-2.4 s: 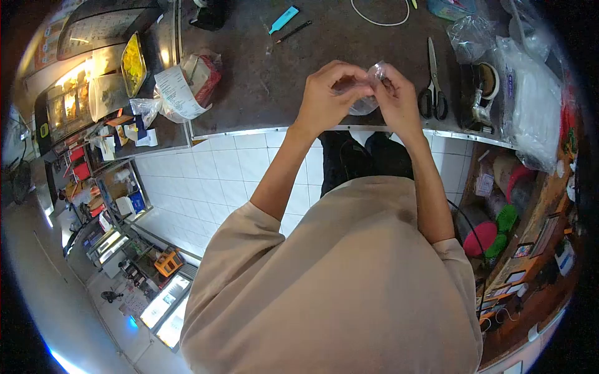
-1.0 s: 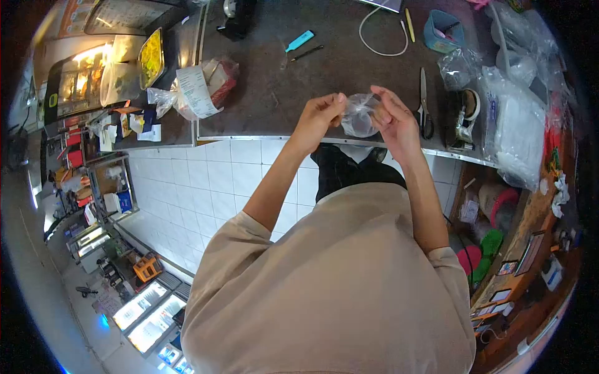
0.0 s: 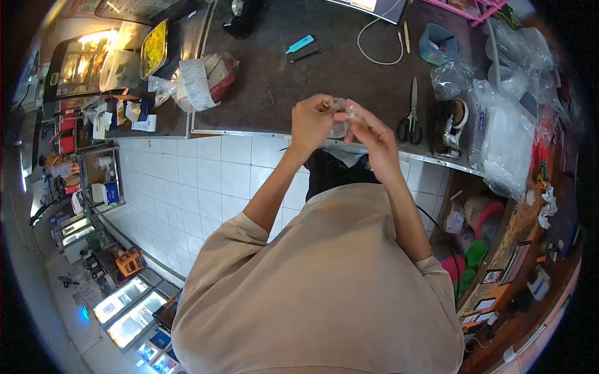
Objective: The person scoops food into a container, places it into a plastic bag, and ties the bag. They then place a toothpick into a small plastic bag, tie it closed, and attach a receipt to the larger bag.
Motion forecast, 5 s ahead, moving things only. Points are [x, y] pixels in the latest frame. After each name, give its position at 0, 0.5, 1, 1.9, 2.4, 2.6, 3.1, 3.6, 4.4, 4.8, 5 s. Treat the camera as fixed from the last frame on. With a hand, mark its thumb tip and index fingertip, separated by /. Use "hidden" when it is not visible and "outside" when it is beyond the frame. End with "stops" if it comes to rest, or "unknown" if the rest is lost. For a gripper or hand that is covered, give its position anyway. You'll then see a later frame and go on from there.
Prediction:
small clear bag holding a round sauce cup: [339, 120] [362, 111] [330, 139] [315, 146] [294, 141] [274, 133] [226, 80] [230, 74] stops
thin white cable tie: hidden hidden hidden hidden hidden hidden hidden [209, 38] [247, 80] [225, 86] [227, 83]
left hand: [337, 105]/[333, 109] [353, 120]/[352, 111] [332, 158]/[330, 161] [314, 162]/[313, 161] [290, 152]/[292, 152] [277, 143]/[274, 138] [235, 89]/[235, 87] [226, 80]/[235, 76] [232, 78]/[238, 71] [232, 78]/[236, 74] [233, 81]/[231, 77]
right hand: [354, 126]/[346, 103] [352, 139]/[358, 107] [446, 46]/[452, 49] [434, 49]/[435, 49] [438, 44]/[436, 41] [438, 43]/[443, 42] [449, 44]/[453, 43] [208, 36]/[212, 34] [249, 79]/[254, 80] [242, 79]/[244, 80] [235, 80]/[234, 80]

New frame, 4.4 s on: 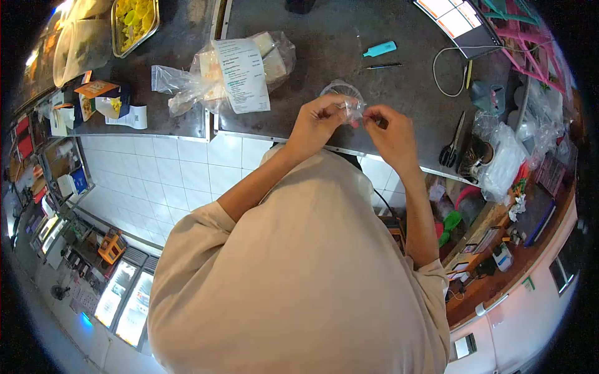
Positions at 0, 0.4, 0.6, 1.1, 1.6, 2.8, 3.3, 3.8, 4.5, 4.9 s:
small clear bag holding a round sauce cup: [343, 100] [341, 100] [343, 106] [331, 126] [315, 127] [289, 131] [282, 136] [287, 133] [289, 139] [288, 140]
large clear food bag with receipt: [236, 73] [236, 73] [236, 73] [236, 73] [238, 74] [260, 86] [261, 84] [260, 91] [263, 92] [264, 85]
thin white cable tie: [360, 116] [327, 115] [336, 116] hidden hidden hidden hidden hidden hidden hidden
left hand: [346, 112]/[354, 103] [351, 116]/[354, 109] [346, 116]/[345, 110] [314, 160]/[322, 146] [184, 99]/[179, 91] [254, 131]/[264, 107] [257, 135]/[259, 120] [202, 103]/[191, 97] [224, 130]/[241, 120] [255, 140]/[264, 127]
right hand: [369, 119]/[369, 118] [357, 116]/[352, 111] [357, 121]/[348, 115] [327, 147]/[321, 148] [325, 129]/[316, 129] [282, 133]/[277, 129] [269, 139]/[261, 136] [277, 135]/[269, 132] [275, 135]/[267, 133] [265, 144]/[261, 136]

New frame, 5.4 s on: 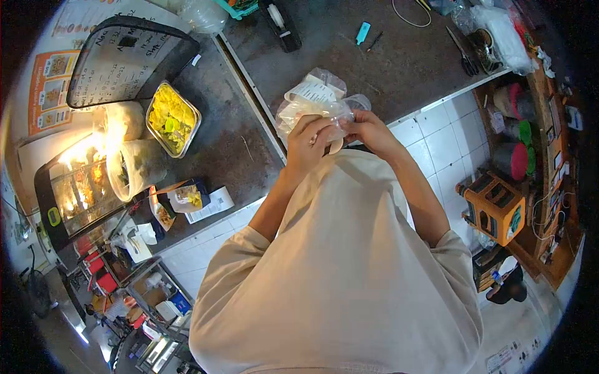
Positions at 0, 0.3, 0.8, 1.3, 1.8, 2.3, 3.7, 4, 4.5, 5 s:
small clear bag holding a round sauce cup: [357, 106] [359, 105] [361, 105] [363, 106] [369, 104] [366, 98] [360, 87] stops
large clear food bag with receipt: [313, 104] [313, 103] [311, 103] [313, 101] [315, 101] [316, 95] [320, 89] stops
left hand: [330, 131]/[328, 121] [331, 130]/[332, 124] [348, 136]/[351, 132] [354, 135]/[359, 131] [361, 126]/[364, 121] [364, 107]/[361, 100] [364, 101]/[361, 101] stops
right hand: [340, 120]/[336, 123] [343, 116]/[337, 121] [344, 123]/[338, 126] [367, 130]/[357, 121] [375, 129]/[369, 114] [371, 95]/[376, 86] [368, 89]/[368, 87] [366, 92]/[365, 89] [363, 95]/[364, 91] [363, 100]/[363, 93]

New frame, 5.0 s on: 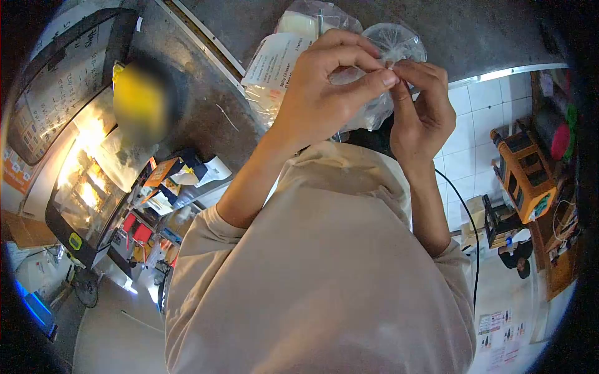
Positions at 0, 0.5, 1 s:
small clear bag holding a round sauce cup: [394, 47] [391, 53] [388, 65]
large clear food bag with receipt: [295, 60] [289, 63] [278, 70]
left hand: [384, 84]/[382, 76] [378, 101]/[378, 88] [375, 112]/[372, 91]
right hand: [392, 79]/[394, 70] [392, 91]/[393, 86] [435, 91]/[440, 83]

